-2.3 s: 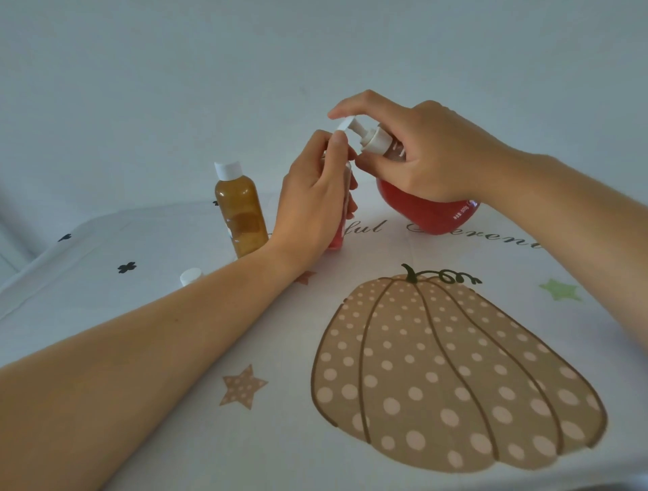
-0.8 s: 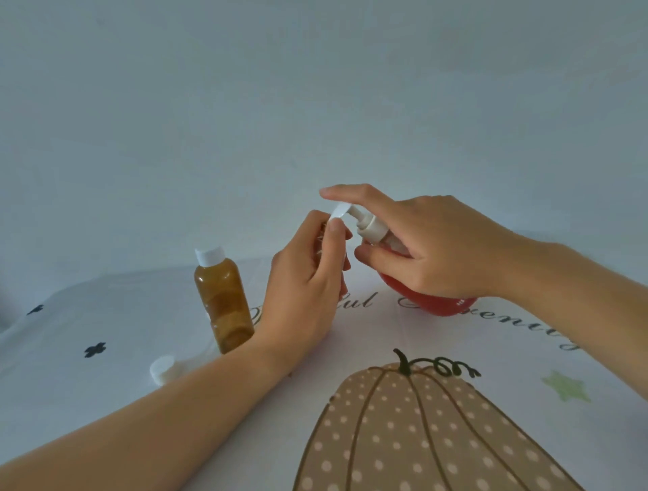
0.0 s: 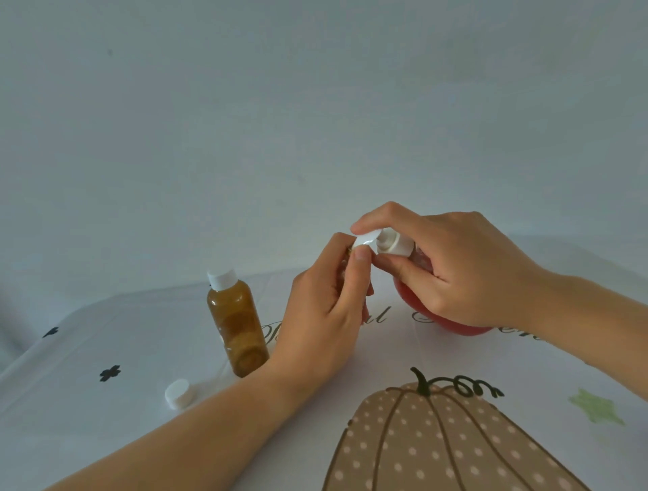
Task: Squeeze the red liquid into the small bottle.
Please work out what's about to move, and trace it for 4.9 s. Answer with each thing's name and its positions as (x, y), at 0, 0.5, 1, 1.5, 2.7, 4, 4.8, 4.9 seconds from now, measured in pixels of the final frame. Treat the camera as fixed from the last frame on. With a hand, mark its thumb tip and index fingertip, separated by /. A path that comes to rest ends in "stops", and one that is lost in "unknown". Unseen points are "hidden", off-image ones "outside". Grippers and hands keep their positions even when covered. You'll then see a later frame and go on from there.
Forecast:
small clear bottle: (343, 277) (341, 279) (342, 281) (345, 285) (346, 285) (363, 291) (371, 297) (368, 296)
pump bottle of red liquid: (440, 296) (439, 297) (442, 298) (442, 300) (441, 302) (456, 300) stops
left hand: (366, 245)/(379, 265) (361, 244)/(373, 266) (363, 246)/(375, 266) (367, 249)/(379, 269) (368, 250)/(382, 269) (388, 255)/(400, 263) (397, 263)/(393, 279) (394, 259)/(397, 275)
right hand: (378, 250)/(356, 227) (377, 253)/(350, 217) (379, 250)/(355, 221) (378, 251)/(360, 231) (380, 250)/(365, 228) (387, 224)/(423, 282) (393, 231)/(456, 271) (387, 229)/(438, 280)

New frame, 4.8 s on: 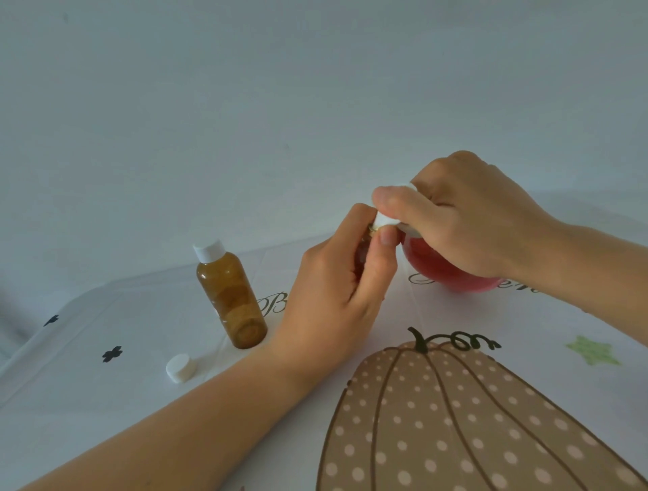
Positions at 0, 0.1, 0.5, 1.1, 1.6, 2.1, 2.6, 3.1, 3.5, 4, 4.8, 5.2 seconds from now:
pump bottle of red liquid: (449, 257) (446, 257) (445, 259) (445, 259) (442, 258) (442, 259) (445, 260) (444, 259) (435, 257) (428, 254) (433, 241) (435, 235)
left hand: (384, 221)/(384, 240) (381, 216)/(387, 235) (382, 220)/(385, 238) (377, 216)/(390, 232) (375, 213)/(393, 226) (378, 216)/(395, 227) (388, 219)/(399, 235) (387, 220)/(398, 232) (388, 224)/(395, 244) (399, 229)/(394, 248) (395, 228)/(380, 248) (397, 226)/(382, 257)
right hand: (379, 189)/(447, 226) (373, 186)/(429, 238) (374, 187)/(410, 251) (369, 185)/(401, 241) (366, 180)/(400, 237) (369, 186)/(412, 240) (375, 194)/(421, 232) (377, 197)/(419, 233) (366, 198)/(430, 238) (375, 193)/(427, 239) (397, 173)/(395, 225) (398, 195)/(396, 227)

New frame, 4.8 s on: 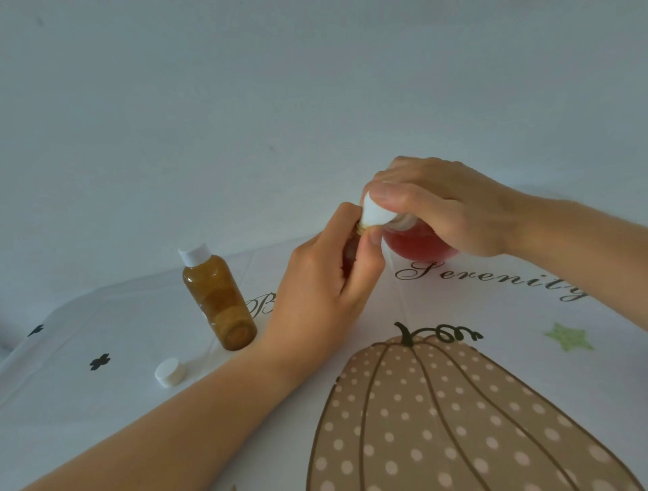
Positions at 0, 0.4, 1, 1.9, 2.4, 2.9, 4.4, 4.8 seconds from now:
small clear bottle: (350, 257) (351, 256) (337, 247) (342, 229) (356, 231) (356, 231) (355, 229) (328, 213)
pump bottle of red liquid: (416, 237) (419, 231) (408, 234) (411, 239) (411, 237) (412, 238) (405, 237) (399, 236)
left hand: (378, 226)/(365, 246) (380, 224)/(366, 255) (357, 213)/(365, 235) (354, 183)/(371, 199) (406, 204)/(382, 194) (404, 202)/(380, 194) (399, 204)/(375, 203) (344, 199)/(336, 179)
right hand: (378, 171)/(380, 223) (380, 193)/(381, 225) (350, 178)/(401, 230) (405, 183)/(387, 175) (406, 178)/(389, 163) (402, 178)/(390, 159) (389, 183)/(380, 166) (389, 149)/(381, 128)

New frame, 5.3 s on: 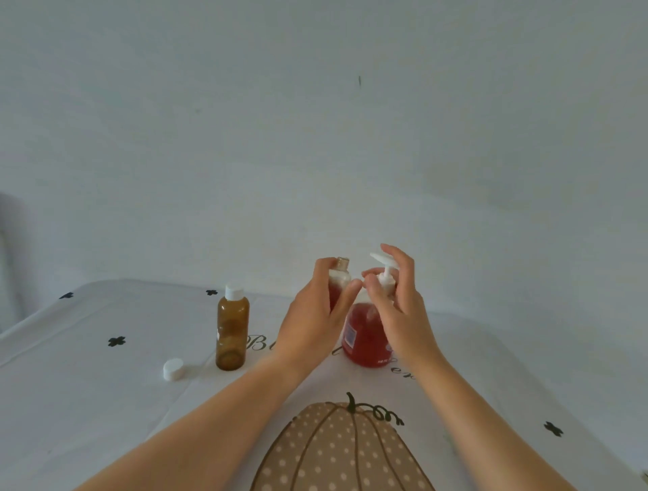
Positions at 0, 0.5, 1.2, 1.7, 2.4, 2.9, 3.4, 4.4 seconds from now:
pump bottle of red liquid: (369, 329) (393, 343) stops
left hand: (356, 279)/(341, 263) (358, 291)/(349, 269) (360, 295)/(352, 275) (358, 293)/(347, 272) (350, 290)/(339, 271) (353, 289)/(340, 286) (356, 289)/(345, 286) (354, 288)/(341, 291)
right hand: (372, 273)/(379, 247) (371, 286)/(373, 257) (364, 285)/(358, 264) (365, 285)/(358, 254) (364, 285)/(359, 256) (367, 283)/(361, 251) (366, 283)/(360, 260) (365, 284)/(361, 259)

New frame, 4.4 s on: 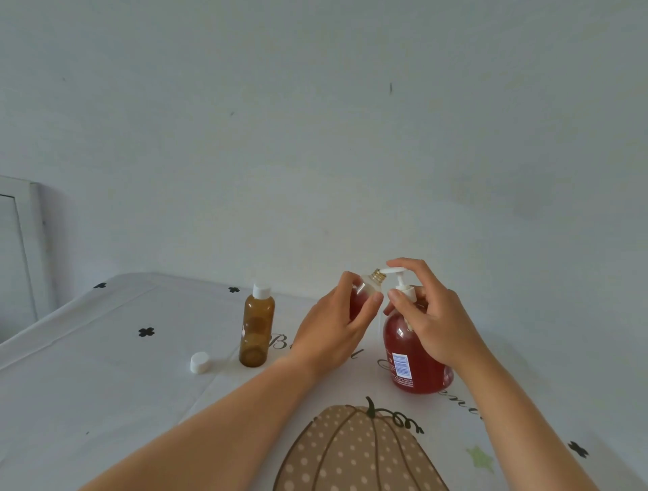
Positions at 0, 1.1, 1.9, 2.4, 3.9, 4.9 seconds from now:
pump bottle of red liquid: (416, 350) (411, 346) (387, 346) stops
left hand: (378, 293)/(363, 296) (380, 292)/(370, 292) (382, 293)/(373, 272) (376, 291)/(366, 275) (368, 298)/(356, 303) (369, 298)/(361, 299)
right hand: (389, 290)/(386, 265) (389, 288)/(388, 264) (384, 257)/(390, 297) (374, 267)/(380, 291) (371, 276)/(376, 296) (369, 278)/(374, 294)

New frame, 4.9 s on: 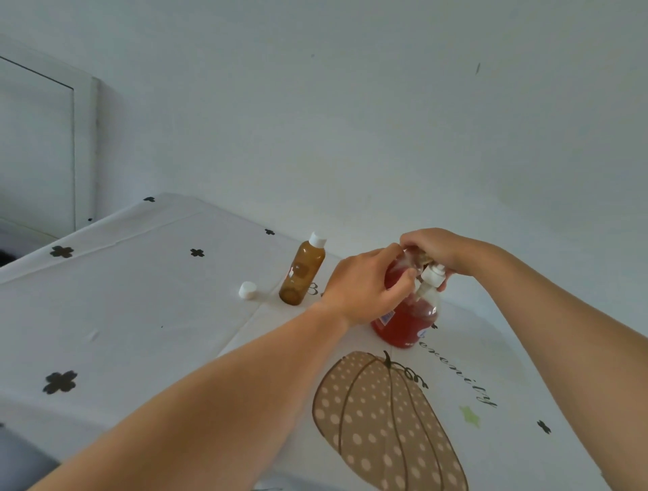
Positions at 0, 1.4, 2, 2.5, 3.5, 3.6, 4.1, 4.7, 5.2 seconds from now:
left hand: (411, 268)/(401, 268) (409, 269)/(400, 272) (409, 268)/(400, 270) (409, 268)/(399, 273) (409, 269)/(394, 273) (409, 269)/(395, 274) (409, 269)/(398, 272) (409, 269)/(388, 278) (414, 265)/(402, 271)
right hand: (408, 251)/(410, 266) (402, 247)/(404, 268) (400, 244)/(402, 269) (400, 243)/(405, 270) (402, 248)/(407, 271) (401, 247)/(408, 271) (401, 248)/(404, 270) (404, 245)/(410, 271) (396, 244)/(401, 280)

